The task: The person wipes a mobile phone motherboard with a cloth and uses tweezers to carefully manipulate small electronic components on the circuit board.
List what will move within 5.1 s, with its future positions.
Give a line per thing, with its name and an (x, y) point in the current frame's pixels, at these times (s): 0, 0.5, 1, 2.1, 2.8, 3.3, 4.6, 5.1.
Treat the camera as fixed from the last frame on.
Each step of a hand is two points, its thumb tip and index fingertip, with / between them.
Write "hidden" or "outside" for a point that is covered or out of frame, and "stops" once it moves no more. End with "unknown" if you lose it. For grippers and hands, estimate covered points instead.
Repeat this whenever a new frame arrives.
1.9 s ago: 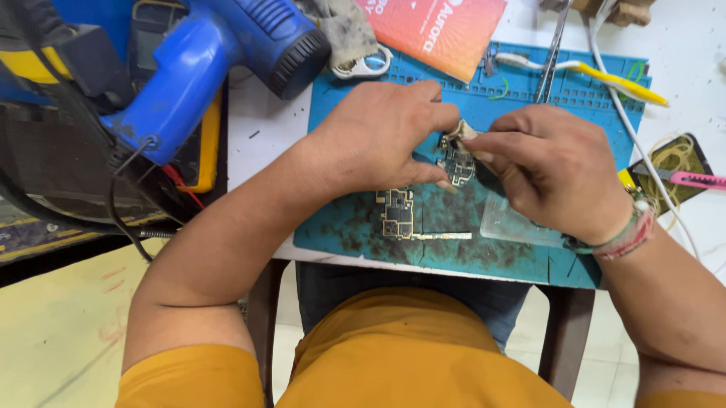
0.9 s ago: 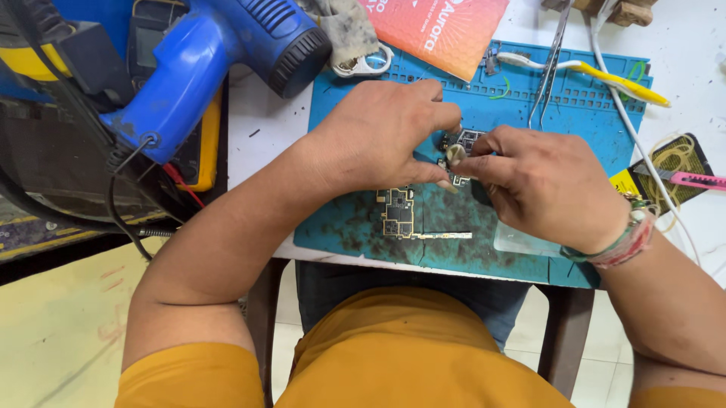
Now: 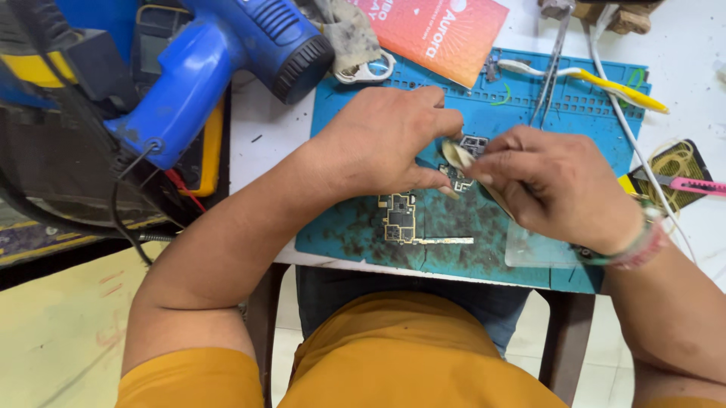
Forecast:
small beige wiping cloth: (458, 156) (457, 154) (509, 125) (463, 151) (467, 137) (463, 164) hidden (486, 169)
left hand: (444, 189)/(446, 138) (442, 190)/(444, 139) (445, 191)/(447, 137) (443, 189)/(445, 135) (444, 190)/(446, 135) (443, 193)/(448, 138) (449, 194)/(453, 141) (432, 198)/(454, 129)
right hand: (490, 180)/(470, 170) (485, 185)/(465, 173) (506, 137)/(504, 125) (479, 175)/(463, 162) (472, 168)/(463, 157) (470, 183)/(459, 173) unknown

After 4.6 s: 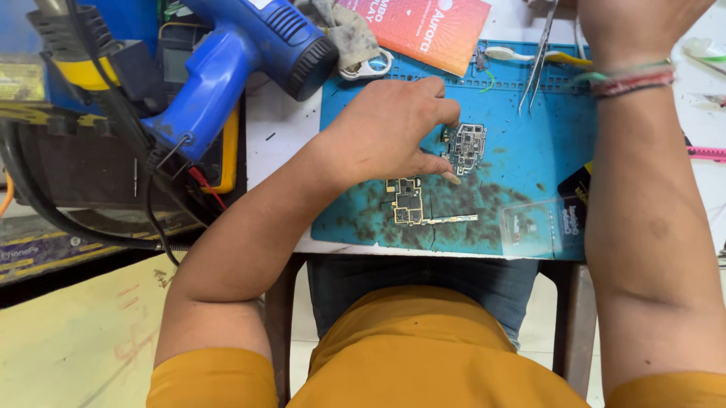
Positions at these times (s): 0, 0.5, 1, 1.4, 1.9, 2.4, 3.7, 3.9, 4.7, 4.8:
small beige wiping cloth: hidden (477, 147) (447, 138) (441, 154) (446, 142) (451, 132) (488, 97) (487, 96) (483, 88) (480, 86)
small phone motherboard: (465, 147) (446, 150) (450, 149) (443, 135) (446, 155) (448, 146) (457, 140) stops
left hand: (445, 175)/(444, 126) (430, 181)/(444, 116) (435, 173)/(441, 113) (432, 176)/(441, 115) (434, 173)/(440, 115) (434, 173)/(440, 112) (494, 67)/(491, 66) (496, 66)/(485, 69) (485, 52)/(487, 44) (480, 48)/(482, 40)

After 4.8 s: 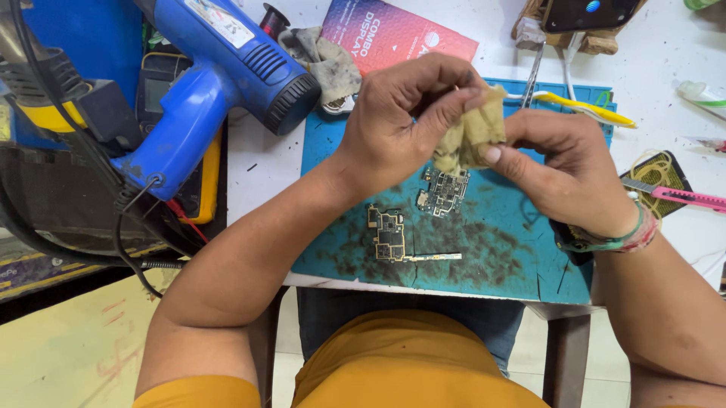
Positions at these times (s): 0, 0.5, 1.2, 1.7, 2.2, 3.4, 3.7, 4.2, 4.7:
small beige wiping cloth: (472, 130) (563, 135) (446, 175) (441, 175) (440, 175) (437, 177) (439, 170) (439, 172) (432, 191)
small phone motherboard: (444, 190) (444, 190) (432, 188) (429, 190) (428, 190) (430, 192) (432, 192) (431, 192) (432, 181)
left hand: (471, 97)/(473, 89) (469, 196)/(473, 163) (418, 209)/(429, 156) stops
right hand: (501, 144)/(487, 132) (557, 122)/(542, 116) (460, 197)/(446, 180) (458, 201)/(440, 179) (457, 201)/(439, 180) (450, 197)/(445, 184) (448, 191)/(444, 180) (449, 200)/(444, 188) (449, 206)/(443, 198)

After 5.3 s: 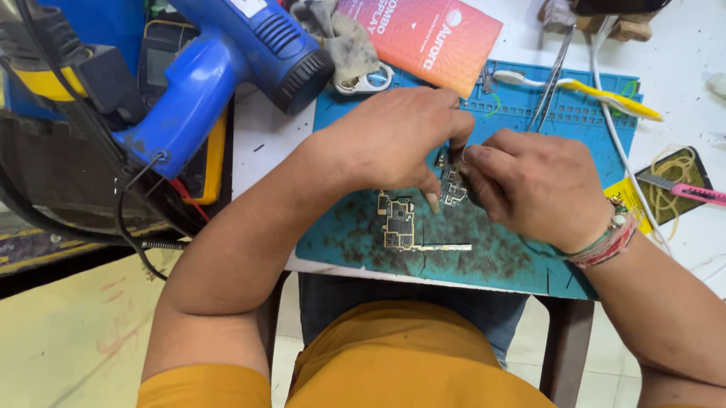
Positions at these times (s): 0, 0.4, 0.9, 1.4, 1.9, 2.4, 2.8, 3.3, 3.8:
small beige wiping cloth: (461, 158) (458, 169) (459, 159) (457, 166) (454, 171) (449, 181) (459, 166) stops
right hand: (469, 188)/(467, 179) (470, 186)/(469, 177) (471, 188)/(464, 175) (477, 192)/(458, 174) (482, 194)/(458, 176) (478, 196)/(455, 176) stops

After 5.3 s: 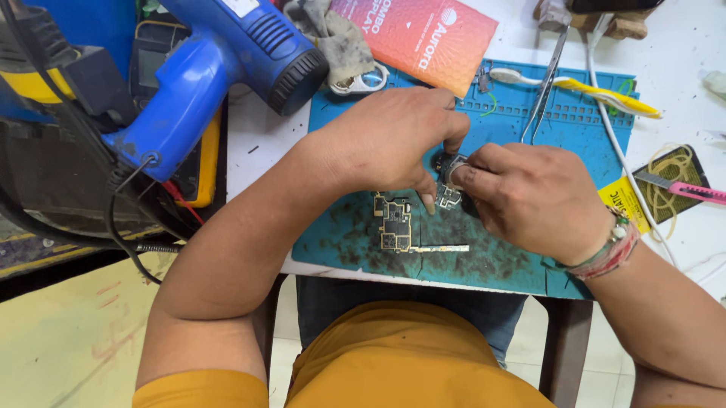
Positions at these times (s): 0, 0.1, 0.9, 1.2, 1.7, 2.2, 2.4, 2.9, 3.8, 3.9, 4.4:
small beige wiping cloth: (455, 172) (458, 168) (493, 149) (500, 144) (457, 170) (469, 178) (461, 167) (465, 174) (462, 172) (459, 175) (456, 174)
right hand: (473, 193)/(457, 176) (471, 194)/(457, 176) (492, 166)/(491, 162) (496, 161)/(499, 151) (473, 196)/(462, 184) (478, 198)/(476, 190) (475, 192)/(470, 181) (474, 197)/(468, 185) (470, 196)/(465, 185) (470, 198)/(462, 184) (466, 198)/(458, 183)

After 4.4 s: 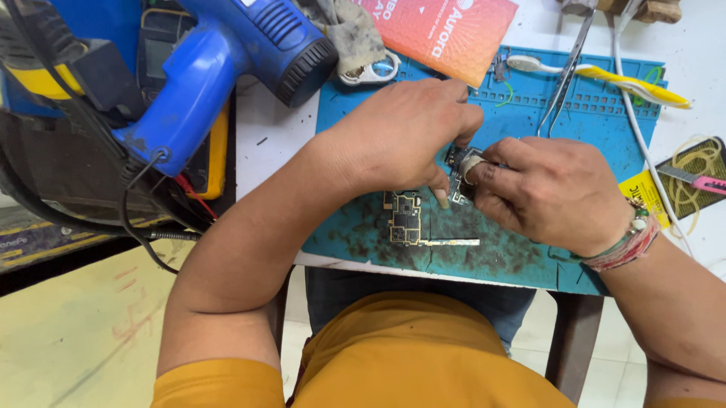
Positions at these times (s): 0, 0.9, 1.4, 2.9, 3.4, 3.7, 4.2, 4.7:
small beige wiping cloth: (471, 168) (482, 175) (473, 167) (476, 175) (479, 170) (473, 189) (585, 151) (596, 113)
small phone motherboard: (461, 177) (469, 176) (463, 180) (484, 161) (486, 159) (481, 167) (481, 178) (478, 180)
left hand: (440, 196)/(455, 141) (442, 196)/(457, 142) (440, 198)/(456, 143) (451, 199)/(460, 150) (455, 197)/(463, 148) (452, 196)/(462, 150) (460, 208)/(454, 140) (452, 208)/(498, 149)
right hand: (481, 192)/(473, 177) (494, 200)/(491, 188) (489, 192)/(476, 179) (486, 208)/(485, 203) (487, 205)/(488, 199) (487, 213)/(484, 207) (543, 153)/(562, 154) (588, 99)/(609, 91)

